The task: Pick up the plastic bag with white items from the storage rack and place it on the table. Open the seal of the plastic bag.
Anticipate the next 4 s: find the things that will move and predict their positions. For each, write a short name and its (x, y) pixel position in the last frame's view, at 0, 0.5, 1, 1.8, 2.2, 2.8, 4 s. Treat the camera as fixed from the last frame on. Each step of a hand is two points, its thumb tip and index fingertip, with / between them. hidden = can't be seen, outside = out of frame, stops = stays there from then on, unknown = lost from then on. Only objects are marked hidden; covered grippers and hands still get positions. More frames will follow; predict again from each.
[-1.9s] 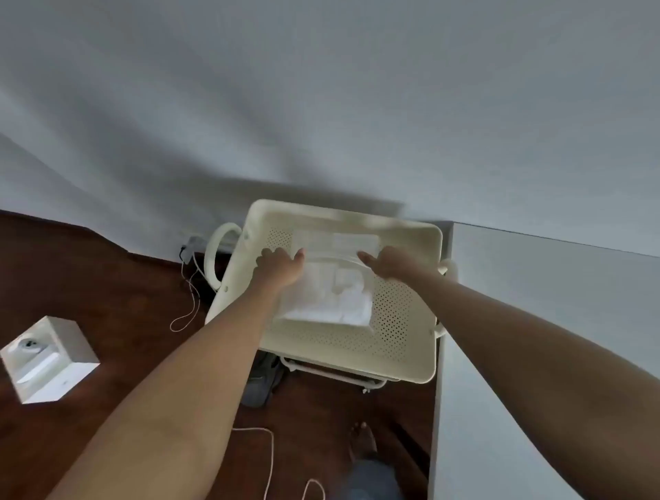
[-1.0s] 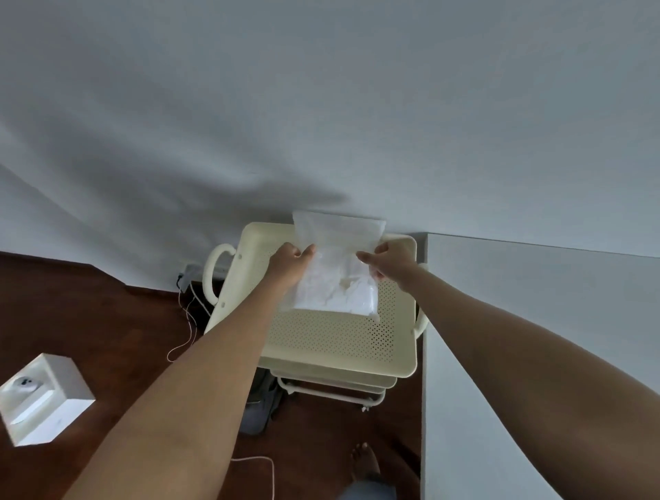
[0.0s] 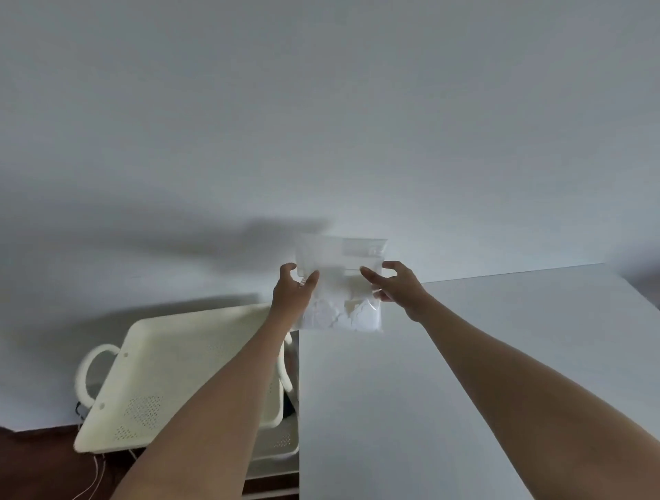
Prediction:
clear plastic zip bag with white items: (340, 286) (395, 346) (399, 373) (401, 389) (403, 394) (410, 418) (406, 427)
left hand: (316, 272)/(298, 268) (370, 334)/(348, 326) (377, 368)/(351, 355) (362, 323)/(351, 339) (405, 341)/(401, 328) (440, 397)/(428, 381) (415, 395)/(412, 393)
right hand: (362, 268)/(379, 265) (415, 334)/(430, 326) (420, 362)/(431, 347) (430, 343)/(432, 360) (436, 367)/(434, 358) (447, 412)/(448, 385) (436, 409)/(430, 401)

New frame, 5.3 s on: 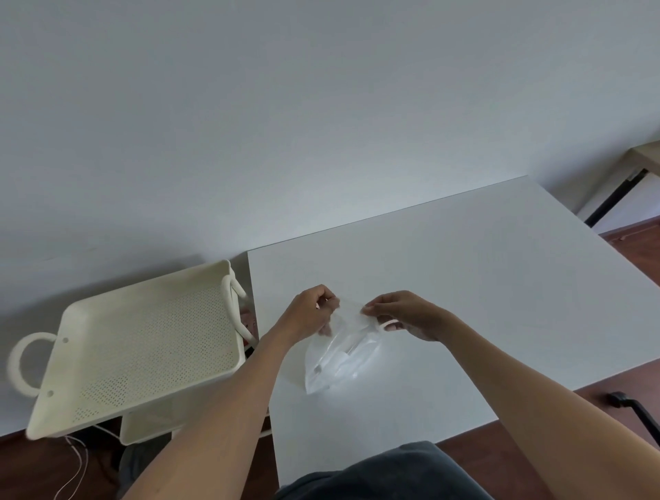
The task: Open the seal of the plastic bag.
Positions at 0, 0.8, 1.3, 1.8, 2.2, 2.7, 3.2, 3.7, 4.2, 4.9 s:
clear plastic zip bag with white items: (343, 348) (335, 349) (343, 355) (335, 355) (349, 350) (351, 341) (348, 338) (343, 334) (336, 333) (331, 334)
left hand: (334, 300)/(333, 307) (332, 299)/(334, 297) (331, 301)/(327, 302) (316, 295)/(311, 300) (332, 303)/(326, 305) (330, 303)/(329, 298) (332, 303)/(327, 300) (322, 299)/(320, 303) stops
right hand: (365, 311)/(363, 316) (351, 303)/(354, 306) (349, 307)/(355, 314) (338, 312)/(348, 318) (339, 305)/(347, 304) (342, 309)/(357, 309) (346, 309)/(360, 312) (352, 311)/(358, 313) (355, 312)/(358, 314) (351, 306)/(352, 307)

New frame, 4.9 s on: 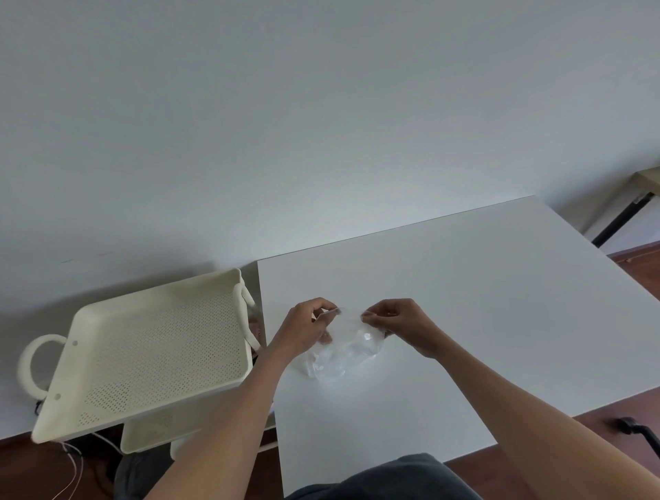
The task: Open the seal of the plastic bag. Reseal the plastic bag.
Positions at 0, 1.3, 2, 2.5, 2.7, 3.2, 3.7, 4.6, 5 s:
clear plastic zip bag with white items: (343, 345) (341, 359) (346, 360) (347, 358) (352, 354) (349, 351) (352, 343) (338, 330) (341, 315)
left hand: (336, 310)/(337, 313) (335, 305)/(333, 309) (336, 300)/(335, 304) (334, 301)/(333, 302) (338, 304)/(330, 305) (331, 306)/(328, 296) (310, 308)/(317, 299) (293, 304)/(295, 280) (300, 287)/(305, 256)
right hand: (364, 318)/(364, 320) (354, 310)/(358, 315) (349, 306)/(355, 308) (353, 310)/(358, 307) (353, 303)/(358, 301) (352, 311)/(358, 311) (369, 308)/(371, 308) (370, 306)/(373, 275) (374, 287)/(371, 239)

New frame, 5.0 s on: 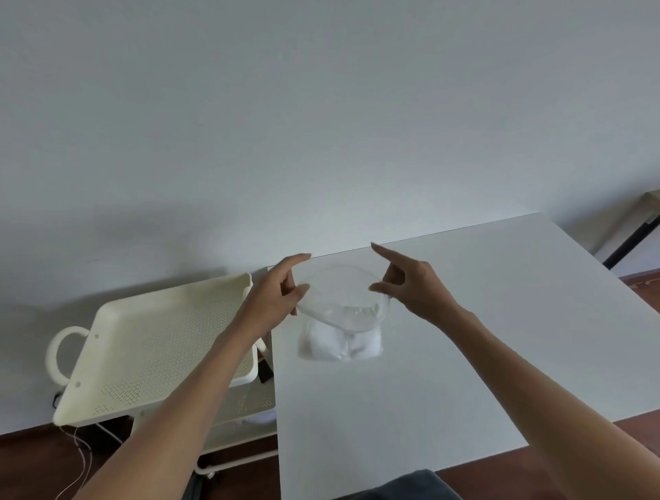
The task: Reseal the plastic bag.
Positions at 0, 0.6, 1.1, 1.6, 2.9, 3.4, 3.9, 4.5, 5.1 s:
clear plastic zip bag with white items: (341, 315) (343, 336) (345, 335) (343, 323) stops
left hand: (305, 288)/(311, 259) (304, 299)/(311, 264) (305, 307)/(312, 280) (307, 308)/(302, 289) (287, 289)/(283, 288) (291, 288)/(288, 290) (283, 286)/(285, 288) (283, 284)/(284, 287) (293, 287)/(292, 288)
right hand: (373, 291)/(372, 246) (386, 296)/(369, 245) (387, 301)/(378, 264) (387, 270)/(384, 266) (391, 280)/(392, 281) (391, 280)/(392, 281) (384, 274)/(384, 276) (381, 280)/(379, 280) (381, 279)/(380, 281)

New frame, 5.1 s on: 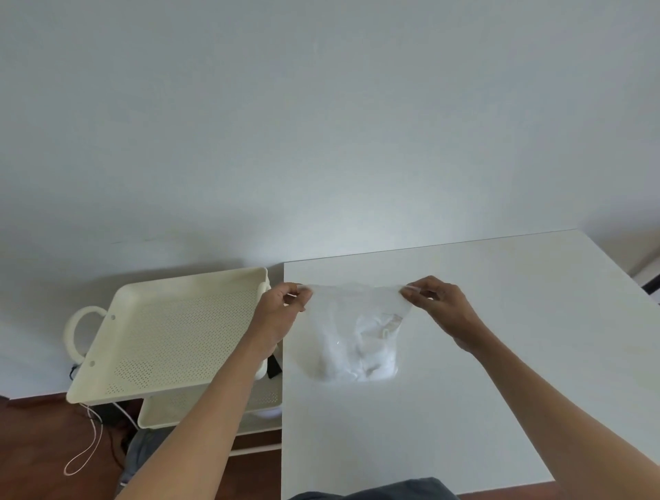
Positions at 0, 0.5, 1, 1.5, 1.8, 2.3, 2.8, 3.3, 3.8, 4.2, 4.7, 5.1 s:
left hand: (310, 290)/(309, 291) (321, 289)/(317, 286) (323, 288)/(320, 280) (335, 282)/(330, 285) (358, 288)/(353, 280) (363, 283)/(363, 287) (363, 283)/(362, 287) (355, 282)/(355, 286) (353, 287)/(349, 292) (352, 285)/(349, 289) (345, 284)/(342, 287) (344, 285)/(340, 288)
right hand: (404, 290)/(402, 292) (400, 288)/(400, 292) (391, 286)/(392, 288) (383, 287)/(386, 293) (374, 286)/(374, 290) (375, 288)/(377, 290) (378, 286)/(377, 290) (373, 285)/(374, 290) (367, 288)/(370, 294) (373, 289)/(374, 292) (364, 289)/(366, 294) (357, 286)/(360, 291)

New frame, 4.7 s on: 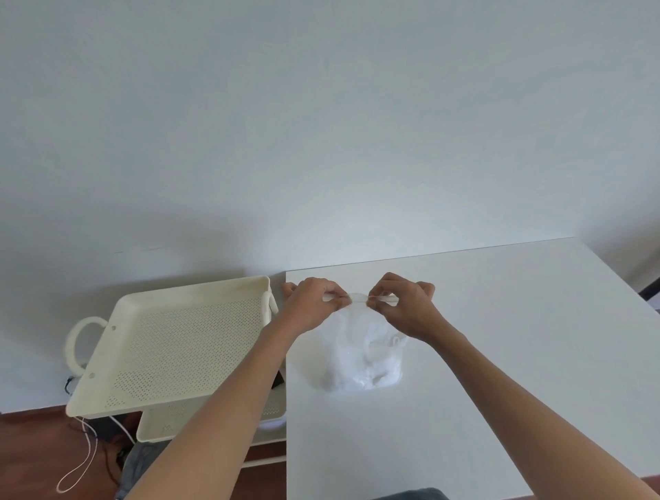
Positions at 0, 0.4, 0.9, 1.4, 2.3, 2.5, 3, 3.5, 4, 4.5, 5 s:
left hand: (351, 294)/(347, 296) (350, 294)/(345, 297) (345, 294)/(342, 296) (340, 293)/(335, 294) (319, 296)/(310, 300) (323, 295)/(318, 297) (322, 291)/(321, 289) unknown
right hand: (370, 298)/(371, 303) (362, 296)/(366, 301) (356, 295)/(361, 301) (349, 293)/(348, 298) (343, 295)/(348, 297) (354, 289)/(358, 294) (362, 289)/(364, 294) (370, 293)/(374, 298) (377, 298)/(381, 302) (385, 303)/(392, 301) (397, 306)/(397, 298)

